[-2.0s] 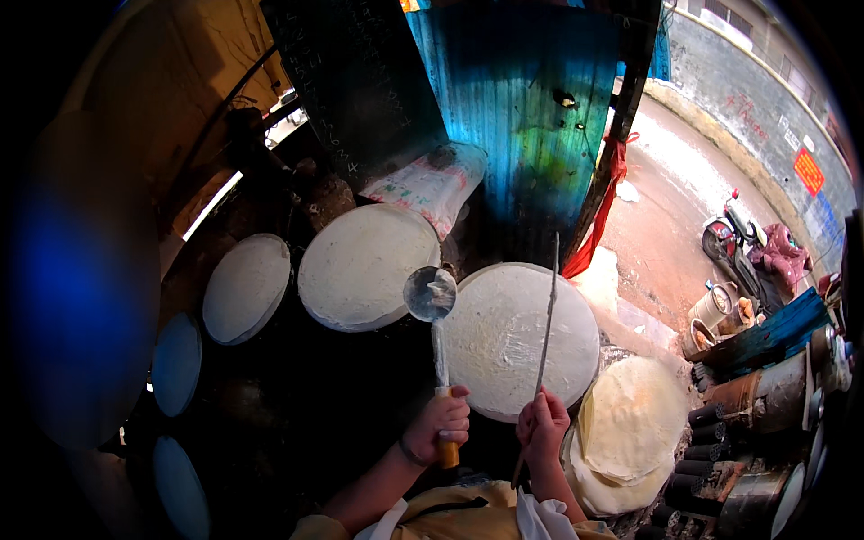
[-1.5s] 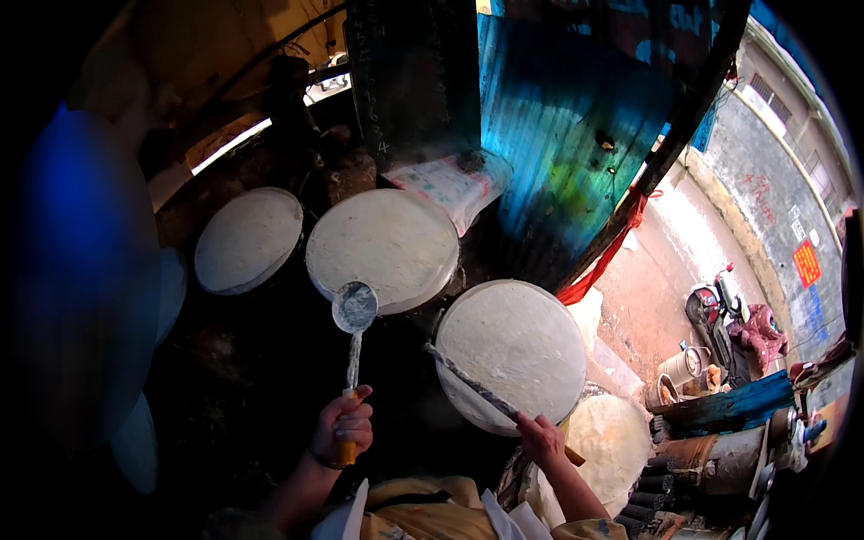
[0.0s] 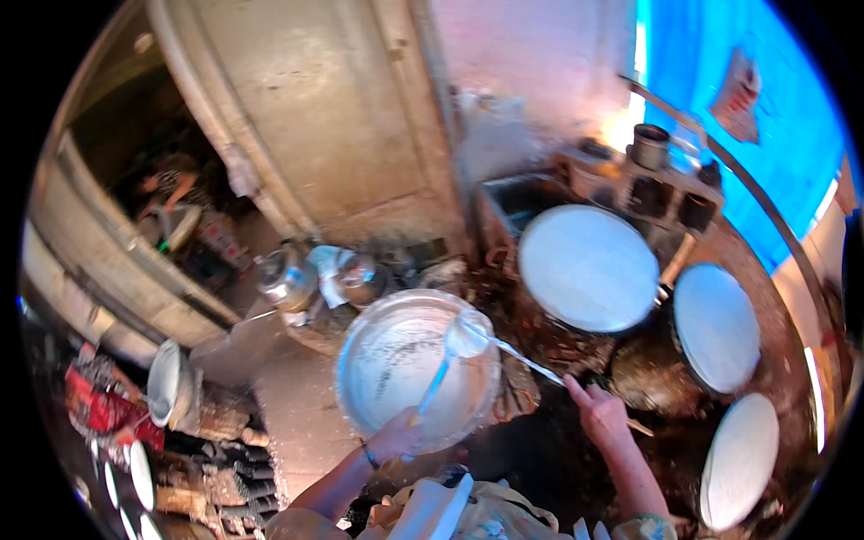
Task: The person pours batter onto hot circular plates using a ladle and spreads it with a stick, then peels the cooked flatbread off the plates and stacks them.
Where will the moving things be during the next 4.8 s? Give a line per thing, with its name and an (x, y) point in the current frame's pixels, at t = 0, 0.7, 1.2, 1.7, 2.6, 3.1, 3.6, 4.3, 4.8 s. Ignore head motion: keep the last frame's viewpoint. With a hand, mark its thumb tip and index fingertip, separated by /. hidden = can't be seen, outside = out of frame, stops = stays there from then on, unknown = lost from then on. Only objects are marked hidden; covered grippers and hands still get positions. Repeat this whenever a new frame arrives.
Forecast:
metal ladle with yellow handle: (439, 378) (392, 360) (394, 369) (399, 361) (421, 409) (414, 428) (406, 440) (411, 448) (400, 437)
long flat wooden spreading stick: (553, 378) (473, 380) (456, 389) (442, 397) (470, 413) (450, 409) (433, 418) (442, 421) (444, 417)
left hand: (431, 429)/(437, 414) (384, 414)/(392, 399) (386, 414)/(392, 401) (389, 412)/(396, 399) (418, 428)/(409, 426) (411, 455)/(405, 450) (401, 477)/(391, 475) (388, 479)/(382, 472) (400, 473)/(391, 471)
right hand: (589, 405)/(573, 384) (519, 417)/(507, 400) (479, 430)/(476, 416) (468, 437)/(465, 419) (492, 436)/(492, 430) (475, 437)/(473, 424) (467, 443)/(461, 429) (463, 436)/(455, 420) (468, 441)/(463, 429)

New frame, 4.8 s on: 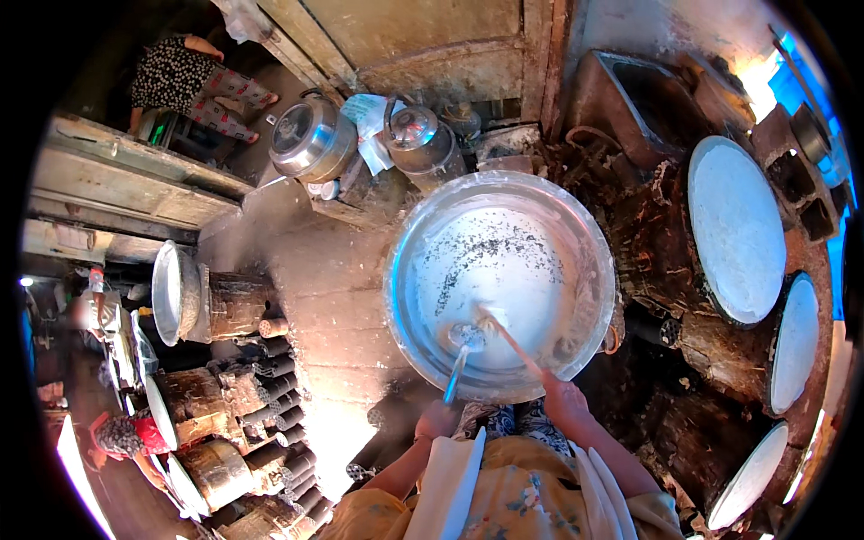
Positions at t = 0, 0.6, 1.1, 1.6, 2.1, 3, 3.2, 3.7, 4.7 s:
metal ladle with yellow handle: (458, 366) (458, 365) (470, 368) (484, 362) (486, 353) (470, 354) (467, 357) (463, 366) (472, 370)
long flat wooden spreading stick: (524, 356) (518, 360) (551, 383) (570, 395) (537, 359) (534, 361) (513, 351) (522, 356) (530, 349)
left hand: (457, 414)/(445, 408) (459, 402)/(449, 404) (479, 399)/(474, 392) (491, 394)/(485, 395) (498, 380)/(497, 382) (478, 383)/(480, 386) (475, 395)/(477, 394) (459, 413)/(458, 421) (450, 415)/(443, 407)
right hand: (550, 393)/(544, 374) (543, 394)/(540, 384) (576, 400)/(568, 387) (563, 403)/(561, 398) (540, 376)/(540, 369) (553, 389)/(550, 378) (543, 391)/(540, 379) (543, 388)/(539, 377) (548, 380)/(545, 369)

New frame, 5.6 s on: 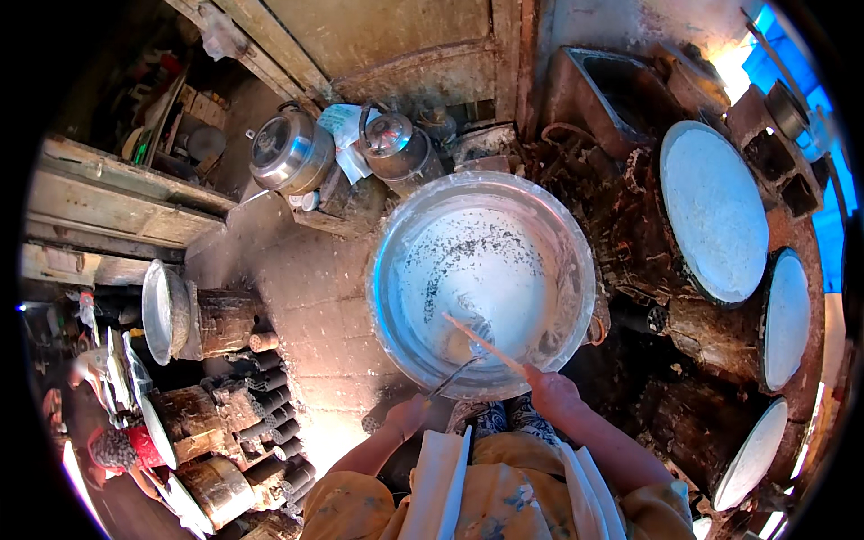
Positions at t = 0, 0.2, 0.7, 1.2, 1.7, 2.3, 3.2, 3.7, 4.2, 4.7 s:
metal ladle with yellow handle: (458, 371) (458, 369) (452, 366) (446, 360) (443, 359) (441, 367) (446, 368) (449, 367) stops
long flat wooden spreading stick: (504, 356) (520, 348) (510, 363) (508, 354) (497, 358) (486, 378) (511, 359) (500, 364) (516, 344) (515, 346)
left hand: (428, 410)/(420, 405) (431, 412)/(422, 405) (435, 417)/(434, 415) (444, 413)/(435, 409) (450, 409)/(444, 410) (457, 410)/(452, 415) (460, 410)/(462, 411) (454, 413)/(449, 414) (448, 414)/(438, 410) (446, 414)/(436, 412)
right hand: (539, 385)/(535, 370) (547, 382)/(543, 365) (542, 397)/(539, 389) (538, 400)/(535, 388) (528, 401)/(527, 390) (526, 415)/(522, 398) (544, 398)/(537, 378) (539, 397)/(536, 381) (550, 379)/(546, 366) (552, 376)/(547, 361)

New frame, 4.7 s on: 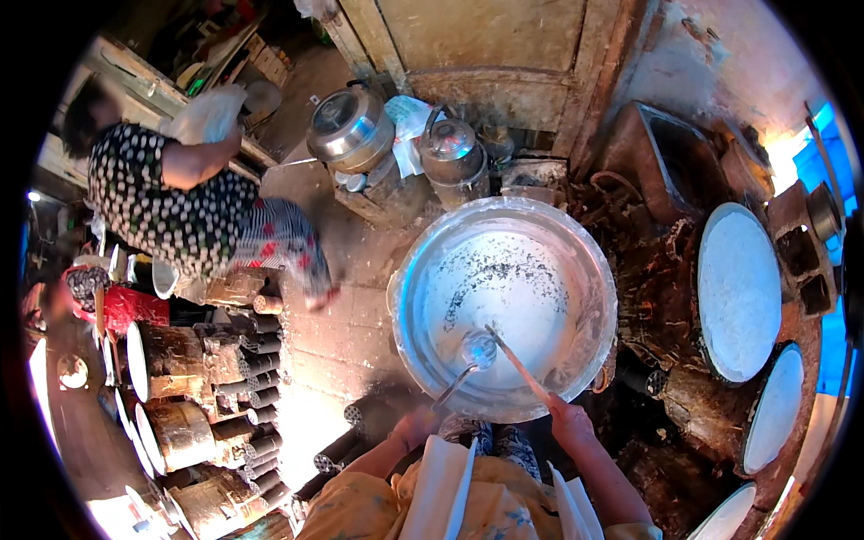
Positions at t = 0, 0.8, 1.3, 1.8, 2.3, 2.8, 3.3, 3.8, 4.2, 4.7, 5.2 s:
metal ladle with yellow handle: (459, 378) (445, 363) (467, 356) (473, 354) (481, 347) (488, 336) (493, 344) (495, 353) (497, 359) (519, 367) (529, 371)
long flat wooden spreading stick: (525, 374) (538, 378) (543, 380) (545, 381) (522, 392) (555, 388) (554, 391) (566, 390) (568, 389) (591, 393) (611, 402)
left hand: (438, 423)/(429, 418) (441, 409)/(433, 400) (458, 390)/(464, 393) (460, 405)/(466, 386) (463, 401)/(472, 378) (473, 400)/(481, 372) (470, 413)/(482, 383) (470, 418)/(485, 393) (479, 415)/(489, 393) (509, 400)/(506, 394) (517, 408)/(514, 411)
right hand: (552, 410)/(551, 396) (559, 420)/(558, 403) (558, 424)/(558, 414) (560, 435)/(565, 410) (539, 444)/(539, 429) (563, 443)/(565, 429) (566, 448)/(567, 432) (574, 450)/(576, 432) (577, 445)/(583, 422) (604, 426)/(604, 415) (609, 408)/(609, 408)

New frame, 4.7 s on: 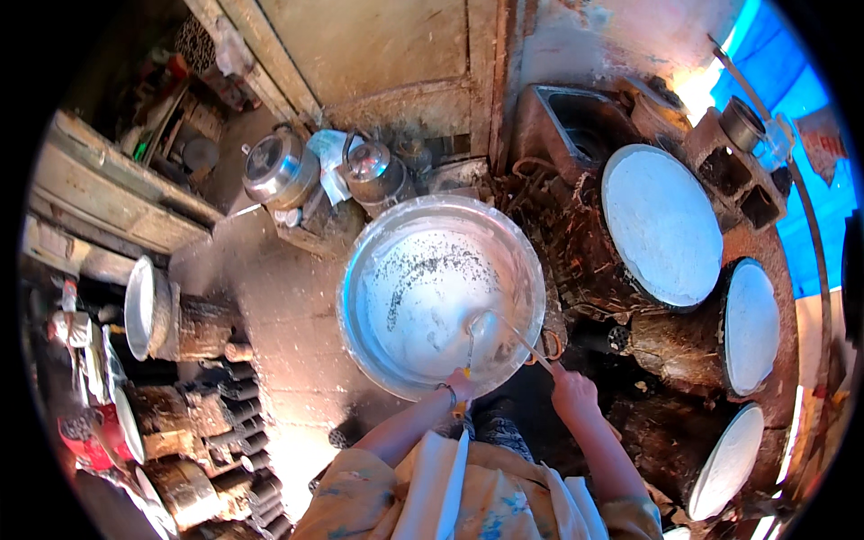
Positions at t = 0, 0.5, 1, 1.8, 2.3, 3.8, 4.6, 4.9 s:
metal ladle with yellow handle: (470, 351) (477, 351) (486, 361) (375, 268) (426, 286) (739, 465) (733, 463) (709, 509)
long flat wooden spreading stick: (537, 355) (558, 357) (543, 385) (546, 315) (524, 376) outside hidden outside
left hand: (468, 383)/(465, 380) (475, 388)/(473, 391) (482, 391)/(487, 388) (372, 402)/(394, 374) (412, 352)/(434, 344) (718, 467)/(725, 476) (711, 464)/(717, 473) (695, 501)/(692, 515)
right hand: (560, 383)/(558, 373) (557, 363)/(559, 364) (566, 406)/(562, 402) (581, 403)/(581, 375) (540, 417)/(531, 419) outside outside outside

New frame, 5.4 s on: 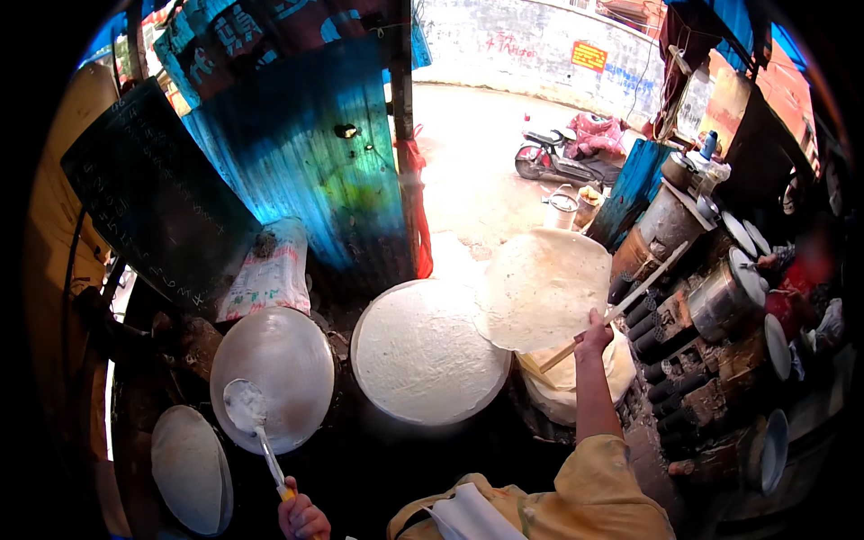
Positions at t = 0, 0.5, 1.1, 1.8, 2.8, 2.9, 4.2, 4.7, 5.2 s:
metal ladle with yellow handle: (270, 456) (275, 425) (276, 376) (275, 346) (230, 419) (230, 423) (193, 466) (206, 478) (202, 486)
long flat wooden spreading stick: (618, 308) (612, 375) (331, 369) (322, 385) (298, 356) (304, 349) (274, 391) (269, 362) (276, 398)
thin round cooked flatbread: (543, 290) (563, 331) (560, 325) (560, 325) (560, 325) (560, 325) (560, 325) (560, 325) hidden
left hand: (286, 497)/(289, 482) (289, 465)/(292, 442) (280, 405)/(288, 392) (280, 383)/(278, 366) (255, 450)/(245, 438) (257, 454)/(247, 442) (232, 506)/(245, 507) (246, 502)/(231, 487) (250, 509)/(232, 495)
right hand: (594, 308)/(595, 315) (600, 370)/(594, 383) (373, 413)/(368, 402) (327, 402)/(329, 403) (306, 371)/(308, 370) (307, 366)/(309, 365) (298, 381)/(297, 382) (299, 370)/(299, 371) (305, 369)/(305, 371)

